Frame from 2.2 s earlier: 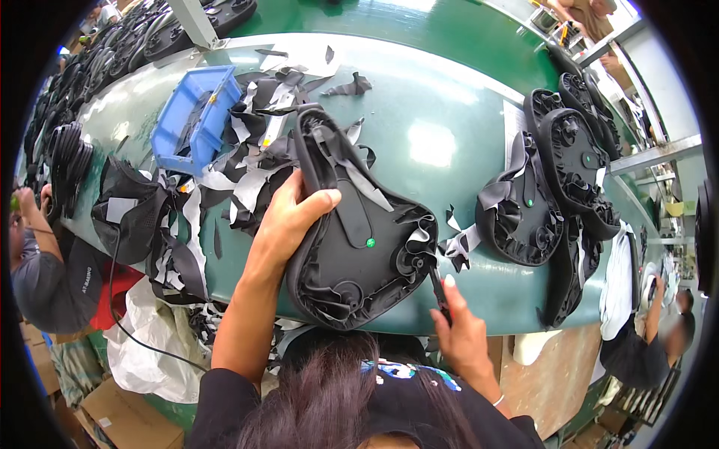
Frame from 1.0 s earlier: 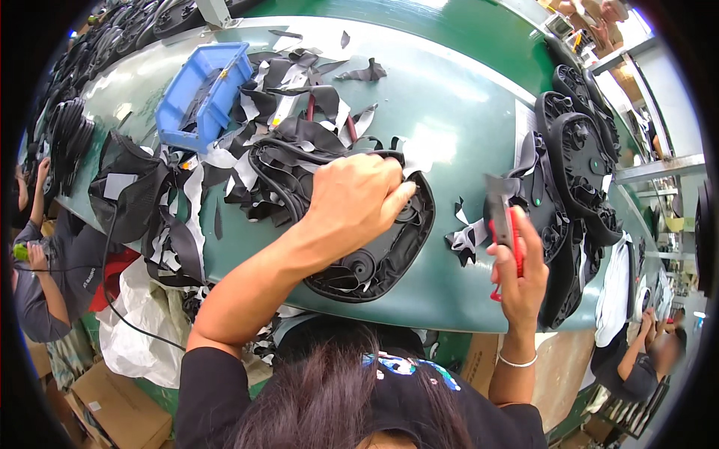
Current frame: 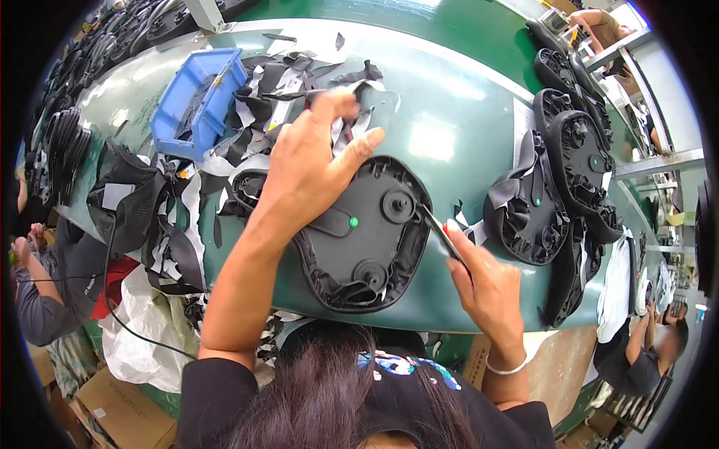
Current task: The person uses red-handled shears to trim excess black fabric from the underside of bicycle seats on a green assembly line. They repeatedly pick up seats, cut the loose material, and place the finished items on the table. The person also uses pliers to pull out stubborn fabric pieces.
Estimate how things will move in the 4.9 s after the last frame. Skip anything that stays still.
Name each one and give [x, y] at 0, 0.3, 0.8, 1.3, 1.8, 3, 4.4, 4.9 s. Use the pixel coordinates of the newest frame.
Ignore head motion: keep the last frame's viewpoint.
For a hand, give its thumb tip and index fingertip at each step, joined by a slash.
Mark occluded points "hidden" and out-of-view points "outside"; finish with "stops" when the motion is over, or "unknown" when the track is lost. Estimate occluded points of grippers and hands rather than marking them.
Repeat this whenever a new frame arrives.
red utility knife: [445, 238] [435, 275] [439, 206] [466, 234] [454, 229] [426, 334] [505, 36] [490, 44]
black bicycle seat: [351, 230] [353, 239] [349, 251] [360, 255] [360, 229] [374, 274] outside outside
black bicycle seat: hidden hidden hidden hidden hidden hidden [468, 6] [446, 31]
black and grey fabric strip: [351, 99] [372, 110] [372, 110] [372, 110] [372, 110] [372, 110] hidden hidden
long black fabric strip: hidden hidden hidden [424, 226] [380, 185] [319, 192] hidden hidden
left hand: [376, 124]/[351, 104] [356, 175]/[339, 176] [345, 197]/[330, 196] [418, 226]/[422, 213] [348, 149]/[354, 147] [129, 144]/[166, 146] [381, 72]/[388, 76] [417, 106]/[393, 90]
right hand: [449, 262]/[451, 221] [438, 302]/[446, 263] [427, 239]/[430, 194] [461, 251]/[475, 212] [473, 257]/[463, 219] [429, 349]/[443, 314] [488, 37]/[497, 28] [480, 48]/[482, 52]

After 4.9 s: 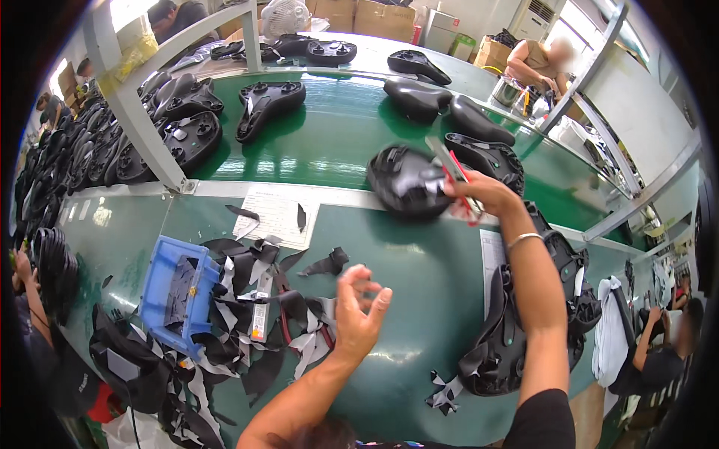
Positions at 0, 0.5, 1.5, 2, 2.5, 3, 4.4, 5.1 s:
red utility knife: [456, 180] [424, 118] [608, 345] [469, 116] [475, 163] [439, 96] [472, 397] [271, 421]
red-handled pliers: [299, 318] [299, 318] [299, 318] [299, 318] [299, 318] [299, 318] [299, 318] [326, 315]
black bicycle seat: [410, 182] [422, 274] [429, 271] [425, 281] stops
black bicycle seat: [480, 120] [480, 120] [578, 289] [583, 297] stops
black bicycle seat: [490, 161] [490, 161] [490, 161] [455, 160] [478, 186] [456, 247] stops
black bicycle seat: [416, 98] [416, 98] [416, 98] [416, 98] [416, 98] [417, 102] [549, 292] [549, 292]
left hand: [388, 292]/[364, 268] [406, 332]/[391, 295] [389, 306]/[387, 290] [390, 288]/[384, 282] [402, 286]/[393, 282] [404, 301]/[393, 292] [354, 402]/[350, 384] [281, 432]/[287, 413]
right hand: [446, 190]/[448, 189] [411, 112]/[418, 105] [613, 334]/[611, 322] [461, 141]/[478, 122] [485, 197]/[487, 170] [426, 81]/[430, 83] [467, 393]/[461, 384] [337, 337]/[344, 325]

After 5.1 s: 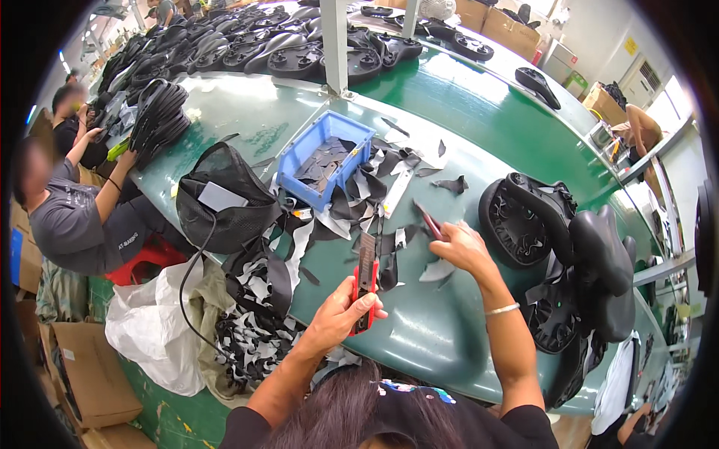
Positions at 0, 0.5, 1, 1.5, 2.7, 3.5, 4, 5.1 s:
red utility knife: [364, 286] [381, 284] [378, 287] [369, 294] [545, 330] [493, 319] [494, 320] [472, 337]
red-handled pliers: [433, 226] [432, 280] [424, 284] [415, 289] [433, 220] stops
black bicycle seat: [601, 249] [601, 249] [601, 249] [601, 249] [609, 254] [417, 310] [416, 310] [413, 298]
left hand: [373, 295]/[378, 286] [382, 300]/[385, 290] [380, 301]/[378, 300] [371, 303]/[372, 305] [594, 278]/[629, 253] [350, 270]/[373, 256] [456, 299]/[436, 294] [447, 325]/[427, 323]
right hand: [437, 245]/[443, 240] [429, 299]/[438, 284] [427, 305]/[434, 287] [412, 310]/[414, 314] [536, 328]/[543, 326] [476, 334]/[486, 313] [485, 343]/[503, 309] [471, 359]/[480, 327]

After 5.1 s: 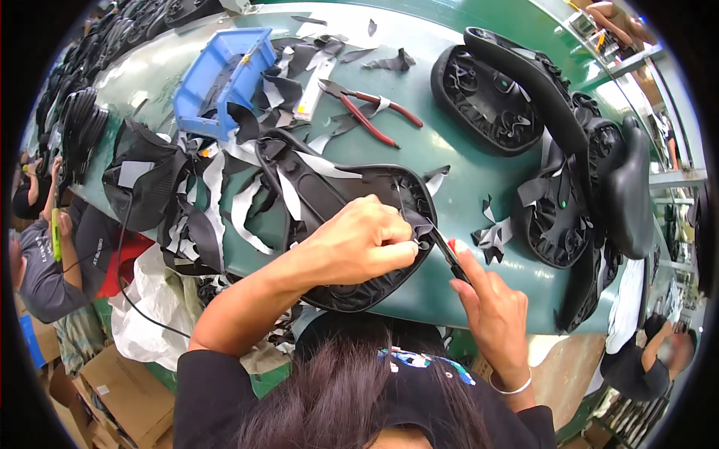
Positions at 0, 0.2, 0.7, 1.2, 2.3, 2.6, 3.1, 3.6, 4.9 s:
red utility knife: [452, 258] [456, 263] [457, 257] [456, 243] [484, 259] [484, 253] [502, 285] [497, 219] [479, 308]
black bicycle seat: [343, 222] [343, 222] [343, 222] [361, 225] [395, 260] [402, 269] [402, 269] [373, 221] [387, 218]
long black and grey fabric strip: [417, 224] [418, 234] [410, 228] [388, 178] [375, 182] [454, 180] [270, 211] hidden hidden
left hand: [408, 250]/[380, 251] [407, 275]/[379, 271] [404, 249]/[379, 258] [346, 91]/[345, 116] [295, 102]/[305, 134] [467, 161]/[470, 165] [251, 180]/[279, 163] [448, 244]/[407, 246] [410, 240]/[405, 232]
right hand: [456, 287]/[460, 245] [464, 291]/[469, 250] [468, 286]/[466, 246] [464, 277]/[471, 237] [497, 292]/[495, 253] [497, 284]/[498, 243] [478, 308]/[511, 266] [487, 238]/[506, 200] [487, 325]/[479, 289]

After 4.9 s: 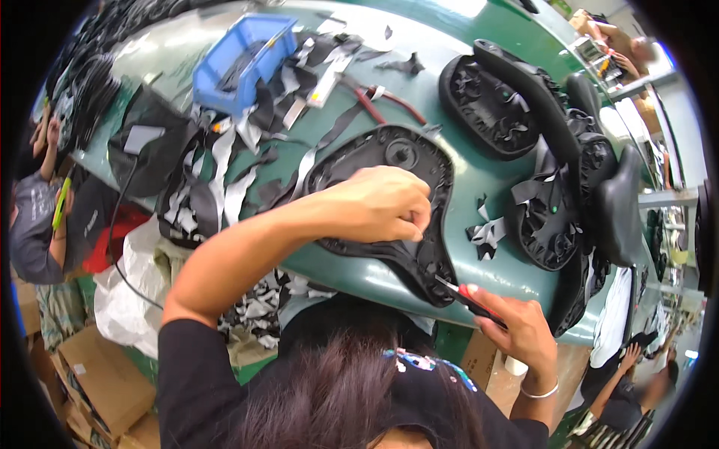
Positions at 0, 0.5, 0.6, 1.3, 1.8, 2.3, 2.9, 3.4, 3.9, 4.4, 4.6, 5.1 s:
red utility knife: [472, 301] [623, 95] [616, 67] [558, 67] [589, 192] [479, 230] [452, 278] [481, 195] [451, 225] [459, 237] [442, 243] [468, 238]
black bicycle seat: [388, 208] [372, 57] outside outside outside outside hidden hidden hidden hidden hidden hidden
black bicycle seat: hidden [591, 75] [591, 75] [553, 83] [511, 94] [374, 199] [365, 216] [369, 225] [373, 226] [364, 224] [377, 217] [377, 217]
long black and grey fabric strip: hidden hidden hidden hidden hidden hidden hidden hidden hidden hidden [421, 182] [411, 170]
left hand: [411, 223]/[406, 217] [322, 33]/[339, 52] [375, 50]/[387, 64] [467, 179]/[460, 178] [467, 129]/[466, 108] [381, 139]/[381, 141] [354, 172]/[352, 161] [389, 208]/[377, 171] [411, 178]/[403, 189] [421, 193]/[403, 183] [428, 161]/[417, 176] [429, 132]/[435, 151]
right hand: [479, 319]/[473, 281] [604, 101]/[613, 99] [598, 71]/[607, 73] [564, 78]/[566, 69] [577, 176]/[583, 167] [474, 247]/[481, 208] [446, 297]/[470, 258] [457, 220]/[476, 179] [458, 261]/[458, 217] [461, 262]/[464, 221] [450, 279]/[457, 234] [462, 260]/[475, 218]

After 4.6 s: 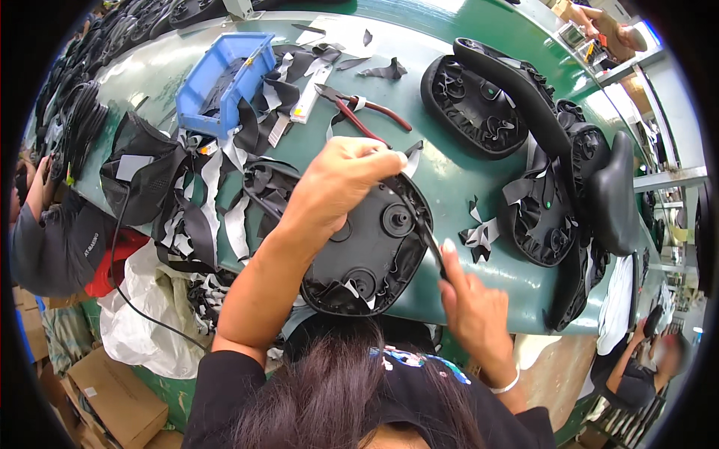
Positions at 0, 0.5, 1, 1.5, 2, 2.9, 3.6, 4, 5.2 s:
red utility knife: [434, 249] [458, 243] [444, 237] [456, 217] [463, 264] [509, 297] [505, 214] [483, 241] [514, 194]
black bicycle seat: [518, 86] [518, 86] [518, 86] [518, 86] [518, 86] [518, 86] [499, 113] [356, 207] [364, 238]
black bicycle seat: [354, 241] [354, 241] [354, 241] [354, 218] [376, 273] [388, 268] [388, 268] hidden hidden
long black and grey fabric strip: [404, 193] [391, 185] [407, 185] [379, 156] [250, 183] [365, 180] hidden hidden hidden
left hand: [409, 171]/[400, 188] [406, 144]/[415, 162] [408, 186]/[402, 175] [342, 113]/[359, 124] [188, 130]/[223, 169] [380, 162]/[361, 142] [400, 144]/[406, 126] [348, 136]/[355, 133] [343, 209]/[331, 165]
right hand: [445, 284]/[447, 239] [454, 265]/[464, 223] [454, 263]/[454, 224] [471, 243]/[461, 208] [482, 292]/[475, 254] [486, 307]/[504, 279] [487, 225]/[488, 190] [470, 262]/[486, 223] [486, 211]/[499, 179]

